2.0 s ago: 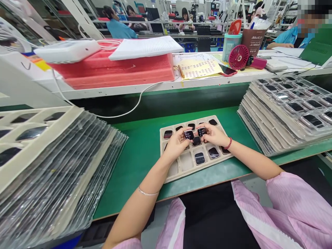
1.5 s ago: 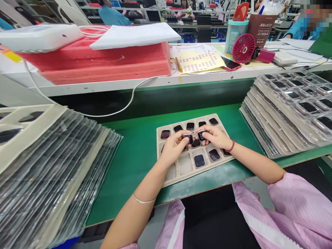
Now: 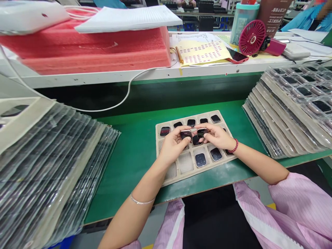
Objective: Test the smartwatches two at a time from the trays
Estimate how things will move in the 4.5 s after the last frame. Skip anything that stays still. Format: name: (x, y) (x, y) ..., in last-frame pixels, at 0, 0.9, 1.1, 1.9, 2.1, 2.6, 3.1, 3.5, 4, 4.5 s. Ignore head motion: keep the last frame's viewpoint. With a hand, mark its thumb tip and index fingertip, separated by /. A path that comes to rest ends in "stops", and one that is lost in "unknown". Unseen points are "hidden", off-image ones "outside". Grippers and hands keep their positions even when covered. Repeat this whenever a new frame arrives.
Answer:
right hand: (203, 138)/(193, 129) (203, 138)/(193, 129) (202, 138)/(193, 129) (205, 139)/(195, 128) (205, 138)/(195, 127) (204, 136)/(195, 129) (204, 136)/(194, 129) (203, 132)/(197, 131) (203, 134)/(200, 133) (203, 136)/(198, 127)

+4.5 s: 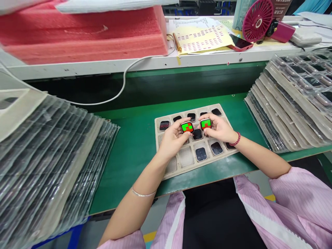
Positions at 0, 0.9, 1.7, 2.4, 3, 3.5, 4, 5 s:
square pink-cased smartwatch: (187, 127) (185, 129) (186, 128) (185, 128) (186, 128) (176, 119) (187, 124) (189, 128)
square pink-cased smartwatch: (206, 124) (206, 125) (205, 125) (203, 126) (203, 126) (212, 111) (205, 120) (206, 125)
left hand: (192, 131)/(191, 119) (192, 132)/(190, 124) (191, 132)/(191, 121) (191, 132)/(190, 121) (191, 134)/(189, 119) (169, 113)/(187, 118) (193, 131)/(187, 117) (192, 133)/(192, 121)
right hand: (204, 130)/(198, 121) (206, 129)/(198, 122) (206, 132)/(197, 122) (205, 132)/(194, 124) (206, 132)/(194, 121) (215, 104)/(201, 116) (204, 129)/(200, 115) (203, 132)/(199, 123)

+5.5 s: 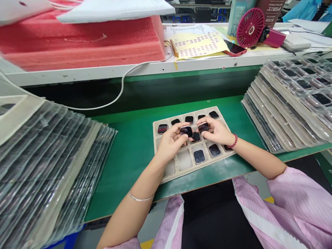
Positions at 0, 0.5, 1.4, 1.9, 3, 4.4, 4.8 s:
square pink-cased smartwatch: (186, 131) (184, 132) (186, 131) (198, 206) (180, 136) hidden (188, 132)
square pink-cased smartwatch: (204, 128) (204, 129) (205, 129) (204, 127) (204, 162) (239, 114) (208, 125)
left hand: (190, 136)/(190, 125) (189, 133)/(188, 127) (190, 137)/(190, 124) (170, 248)/(222, 182) (187, 138)/(184, 127) unknown
right hand: (202, 135)/(196, 125) (202, 131)/(197, 128) (203, 136)/(197, 127) (203, 132)/(197, 124) (215, 159)/(192, 148) (233, 138)/(225, 108) (207, 129)/(200, 121)

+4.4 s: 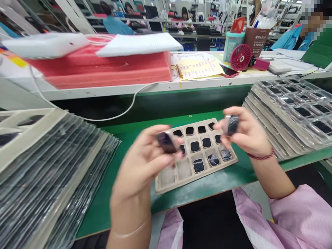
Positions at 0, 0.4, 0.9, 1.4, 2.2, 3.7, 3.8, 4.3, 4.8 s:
square pink-cased smartwatch: hidden (189, 141) (187, 141) (190, 138) (194, 140) (164, 175) (170, 174) stops
square pink-cased smartwatch: (231, 124) (207, 135) (206, 138) (204, 137) (202, 140) (184, 168) stops
square pink-cased smartwatch: (198, 165) (198, 165) (198, 165) (198, 165) (198, 165) (198, 165) (198, 165) (192, 147) (187, 139)
square pink-cased smartwatch: (213, 160) (213, 160) (213, 160) (213, 160) (213, 160) (213, 160) (212, 158) (208, 147) (204, 136)
right hand: (228, 144)/(221, 120) (206, 139)/(200, 132) (207, 144)/(197, 134) (206, 140)/(198, 129) (204, 143)/(195, 135) (186, 174)/(180, 161) (196, 163)/(193, 160) (206, 150)/(210, 144) (207, 136)/(198, 130)

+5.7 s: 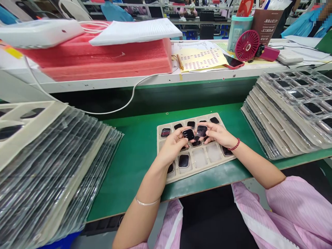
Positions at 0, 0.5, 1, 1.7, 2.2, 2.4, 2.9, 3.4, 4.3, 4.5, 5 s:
left hand: (192, 139)/(192, 128) (192, 138)/(192, 130) (193, 138)/(191, 132) (193, 139)/(192, 133) (192, 141)/(191, 130) (192, 140)/(190, 132) (191, 139)/(189, 131) (192, 137)/(189, 126) (193, 138)/(193, 134) stops
right hand: (202, 134)/(197, 125) (204, 134)/(199, 129) (203, 135)/(200, 130) (202, 136)/(199, 131) (203, 137)/(198, 129) (205, 136)/(198, 129) (205, 140)/(196, 132) (202, 136)/(198, 129) (203, 136)/(198, 133) stops

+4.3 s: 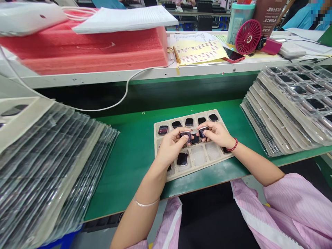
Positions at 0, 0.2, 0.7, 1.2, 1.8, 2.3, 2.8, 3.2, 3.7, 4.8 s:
left hand: (192, 136)/(191, 131) (192, 136)/(192, 131) (192, 136)/(192, 132) (192, 138)/(191, 130) (191, 138)/(189, 128) (192, 138)/(188, 124) (188, 141)/(189, 124) (187, 142)/(189, 124) (187, 142)/(189, 124) (191, 136)/(185, 119)

